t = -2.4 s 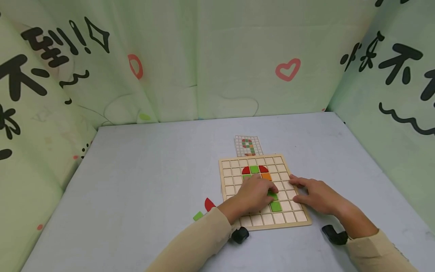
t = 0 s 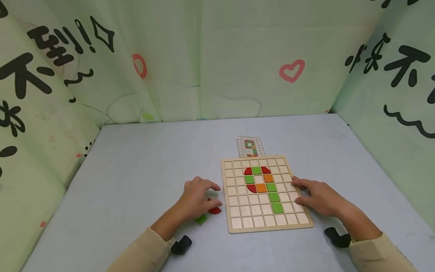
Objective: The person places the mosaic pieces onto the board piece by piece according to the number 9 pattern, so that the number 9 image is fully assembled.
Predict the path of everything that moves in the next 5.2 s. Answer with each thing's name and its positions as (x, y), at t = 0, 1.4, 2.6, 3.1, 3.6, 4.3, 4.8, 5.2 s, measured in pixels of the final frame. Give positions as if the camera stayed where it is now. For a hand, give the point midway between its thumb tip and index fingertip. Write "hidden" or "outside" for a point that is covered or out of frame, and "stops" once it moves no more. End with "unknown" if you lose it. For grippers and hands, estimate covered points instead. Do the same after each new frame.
red quarter-circle mosaic piece: (209, 201) (206, 200) (207, 199) (208, 198) (207, 198) (214, 197) (236, 199) (259, 201)
left hand: (227, 196) (217, 199) (213, 197) (214, 197) (213, 197) (219, 196) (241, 199) (263, 202)

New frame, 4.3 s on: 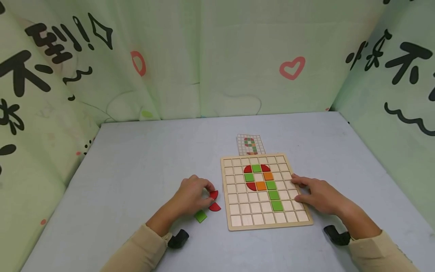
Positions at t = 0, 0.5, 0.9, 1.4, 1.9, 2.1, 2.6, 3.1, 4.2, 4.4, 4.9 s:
red quarter-circle mosaic piece: (214, 195) (236, 197) (258, 199) (268, 202) (273, 208) (275, 209) (278, 212) stops
left hand: (219, 195) (241, 198) (262, 200) (272, 203) (279, 208) (279, 209) (282, 212) (283, 212) (282, 214) (281, 213) (278, 209)

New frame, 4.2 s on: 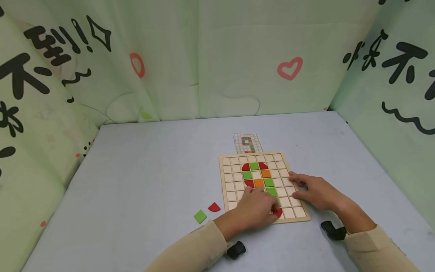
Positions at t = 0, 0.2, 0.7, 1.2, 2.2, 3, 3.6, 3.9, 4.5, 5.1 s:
left hand: (281, 213) (280, 212) (277, 208) (273, 206) (253, 201) (239, 199) (226, 201) (223, 202) (219, 206) (210, 210)

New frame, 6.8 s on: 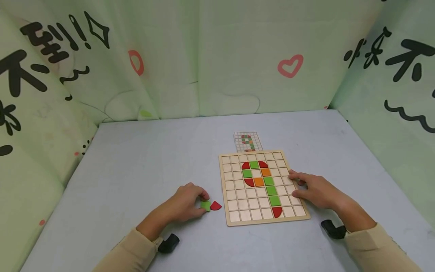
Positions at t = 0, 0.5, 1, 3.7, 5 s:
green square mosaic piece: (206, 205) (213, 202) (225, 201) (265, 210) (268, 212)
left hand: (213, 204) (221, 200) (232, 200) (272, 207) (273, 211)

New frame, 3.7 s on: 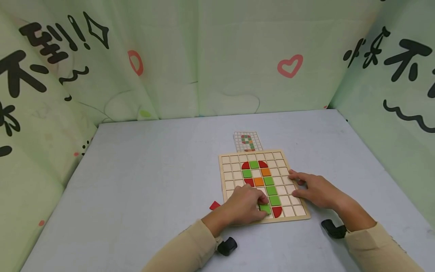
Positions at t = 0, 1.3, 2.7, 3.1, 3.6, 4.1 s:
left hand: (271, 207) (273, 211) (272, 210) (267, 208) (247, 203) (228, 200)

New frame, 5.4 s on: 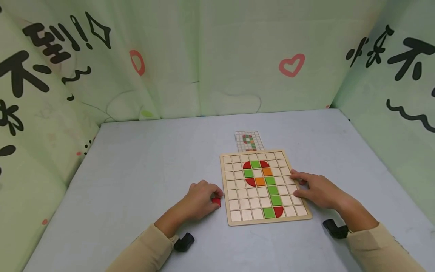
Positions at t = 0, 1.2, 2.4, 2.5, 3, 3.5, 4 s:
red quarter-circle mosaic piece: (216, 202) (226, 201) (243, 203) (244, 204) (248, 206) (251, 208) (254, 209)
left hand: (227, 200) (236, 200) (252, 202) (253, 203) (257, 205) (260, 207) (263, 209)

